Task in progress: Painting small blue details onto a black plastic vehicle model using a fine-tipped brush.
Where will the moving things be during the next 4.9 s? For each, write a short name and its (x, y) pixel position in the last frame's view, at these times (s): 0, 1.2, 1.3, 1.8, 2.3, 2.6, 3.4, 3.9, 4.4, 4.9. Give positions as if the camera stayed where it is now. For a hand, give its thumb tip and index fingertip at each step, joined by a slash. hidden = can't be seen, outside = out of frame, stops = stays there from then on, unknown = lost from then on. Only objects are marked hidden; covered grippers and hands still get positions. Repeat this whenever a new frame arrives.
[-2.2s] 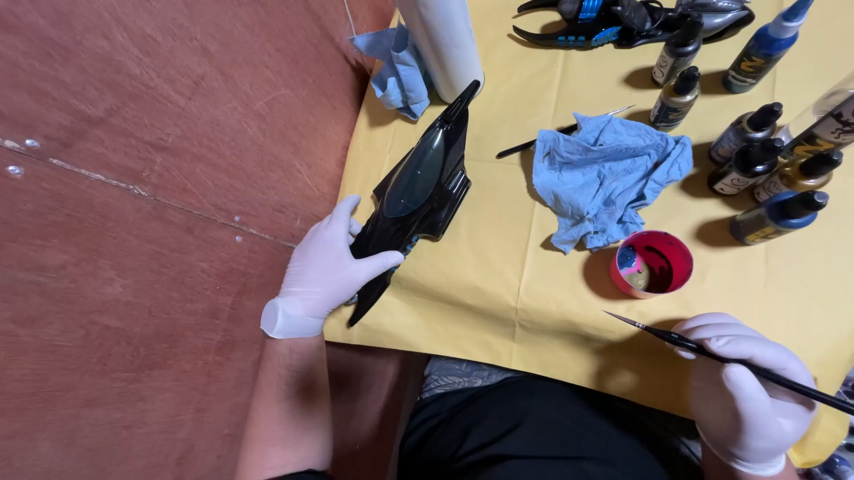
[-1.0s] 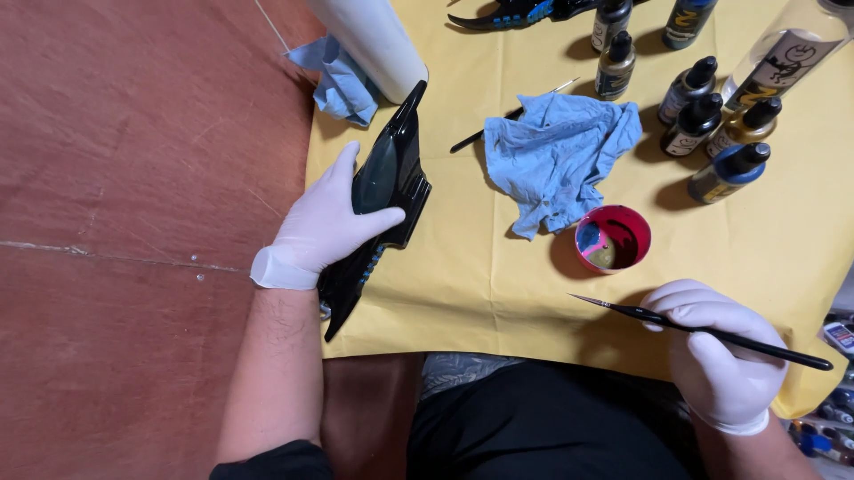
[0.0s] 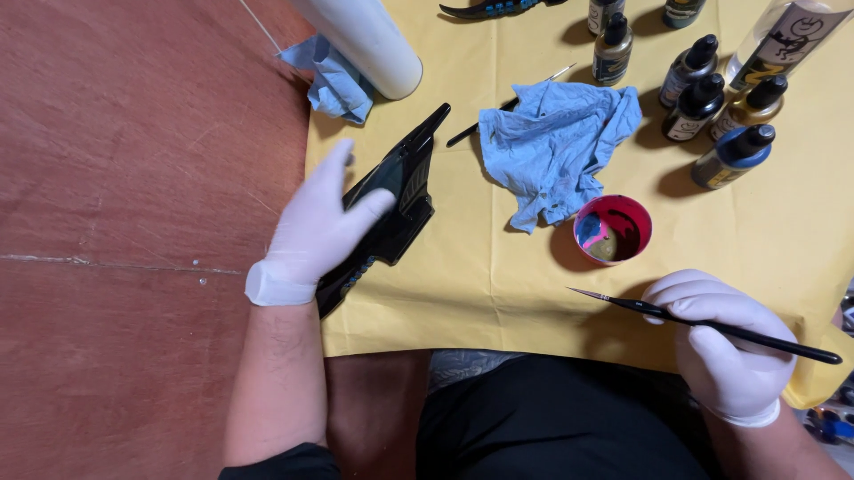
black plastic vehicle model: (384, 213) (356, 230) (358, 227) (359, 220) (371, 263) (379, 274) (391, 255) (392, 202) (451, 139) (483, 159)
black fine-tipped paintbrush: (705, 324) (455, 132) (459, 120) (449, 110) (436, 91) (422, 148) (566, 194) (788, 265) (718, 258) (679, 243)
left hand: (387, 196)/(347, 142) (307, 297)/(282, 265) (320, 298)/(285, 264) (349, 310)/(288, 262) (354, 373)/(307, 279) (393, 344)/(384, 296) (385, 354)/(393, 280) (392, 286)/(422, 233) (447, 230)/(492, 175) (490, 238)/(505, 201)
right hand: (689, 333)/(677, 311) (412, 169)/(432, 121) (413, 153)/(439, 105) (385, 138)/(446, 73) (402, 176)/(393, 70) (374, 228)/(391, 100) (469, 257)/(534, 119) (756, 274)/(771, 234) (676, 241)/(678, 239) (636, 235)/(645, 220)

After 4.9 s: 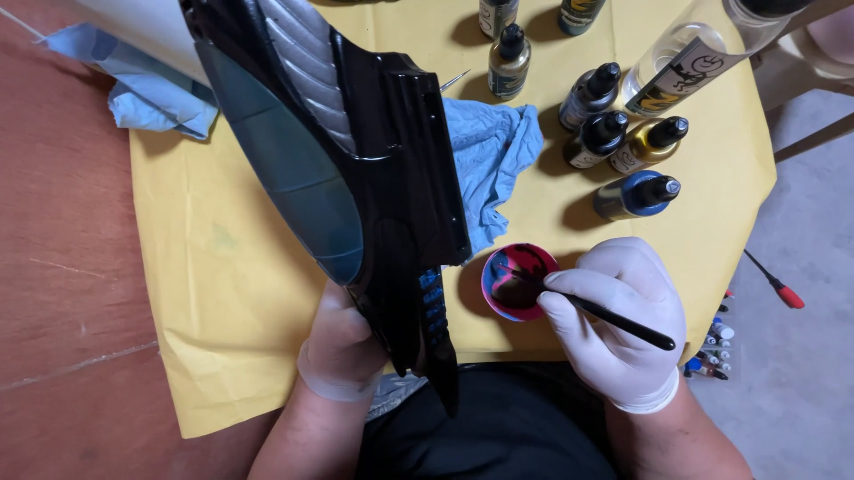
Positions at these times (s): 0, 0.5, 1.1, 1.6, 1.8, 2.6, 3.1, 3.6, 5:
black plastic vehicle model: (367, 200) (382, 203) (379, 202) (352, 193) (347, 190) (364, 318) (253, 387) (279, 350) (291, 358)
black fine-tipped paintbrush: (590, 308) (592, 307) (592, 306) (585, 302) (589, 303) outside outside outside outside
left hand: (384, 305)/(400, 246) (379, 320)/(403, 245) (362, 309)/(407, 261) (339, 301)/(378, 226) (337, 295)/(374, 224) (340, 437)/(426, 342) outside/(376, 456) (298, 461)/(399, 423) (310, 472)/(400, 406)
right hand: (546, 297)/(554, 279) (548, 296)/(554, 281) (552, 294)/(559, 281) (547, 293)/(552, 283) (547, 293)/(552, 280) outside outside outside outside

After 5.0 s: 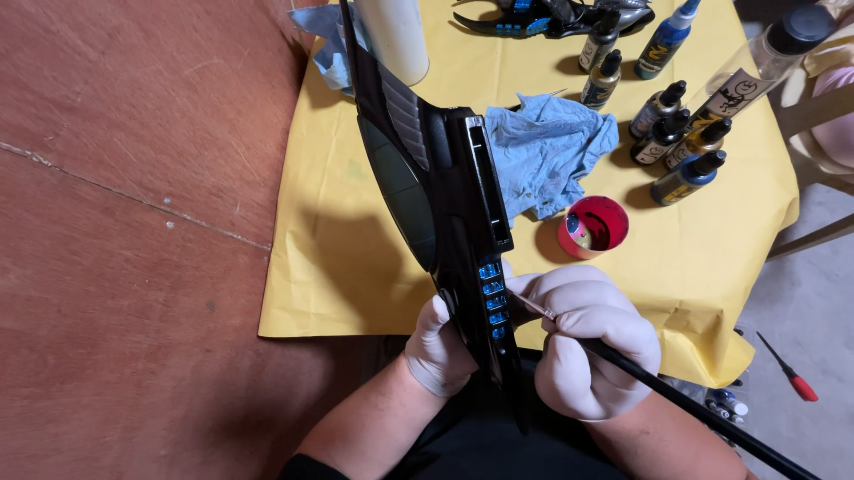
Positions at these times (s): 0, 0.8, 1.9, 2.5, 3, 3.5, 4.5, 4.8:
black fine-tipped paintbrush: (654, 384) (637, 385) (630, 389) stops
left hand: (443, 299)/(508, 279) (461, 304)/(507, 273) (456, 303)/(498, 270) stops
right hand: (563, 334)/(569, 325) (549, 323)/(553, 317) (542, 320)/(545, 310) stops

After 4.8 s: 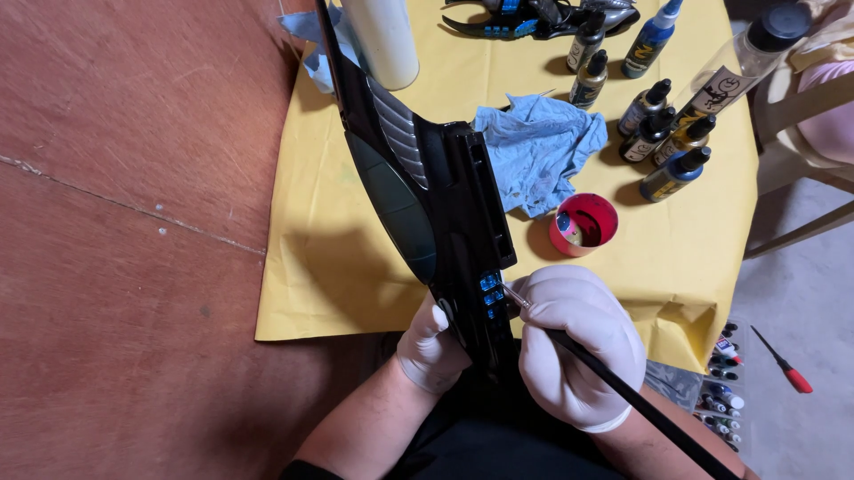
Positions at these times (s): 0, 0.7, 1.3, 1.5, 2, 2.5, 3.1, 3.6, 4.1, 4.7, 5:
black fine-tipped paintbrush: (618, 383) (621, 383) (622, 383) (622, 384) (623, 384) (623, 382) (626, 385) (627, 384) (627, 383) (627, 384) (653, 383)

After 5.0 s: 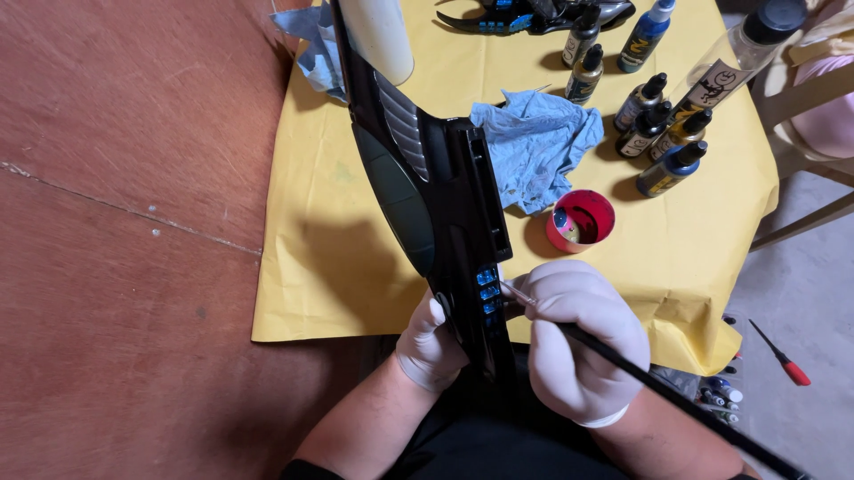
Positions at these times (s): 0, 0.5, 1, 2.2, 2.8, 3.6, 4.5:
black plastic vehicle model: (446, 219) (432, 204) (452, 186) (506, 208) (512, 249) (518, 260) (512, 262)
black fine-tipped paintbrush: (650, 380) (696, 277) (675, 224) (689, 259) (694, 354) (671, 399) (668, 403)
left hand: (440, 302)/(489, 265) (403, 278)/(462, 265) (416, 243)/(451, 223) (450, 259)/(495, 251) (455, 304)/(507, 289) (464, 325)/(503, 302) (467, 321)/(502, 299)
right hand: (543, 315)/(541, 312) (657, 276)/(644, 254) (611, 216)/(618, 203) (638, 265)/(648, 251) (614, 344)/(617, 338) (588, 360)/(590, 363) (581, 358)/(576, 361)

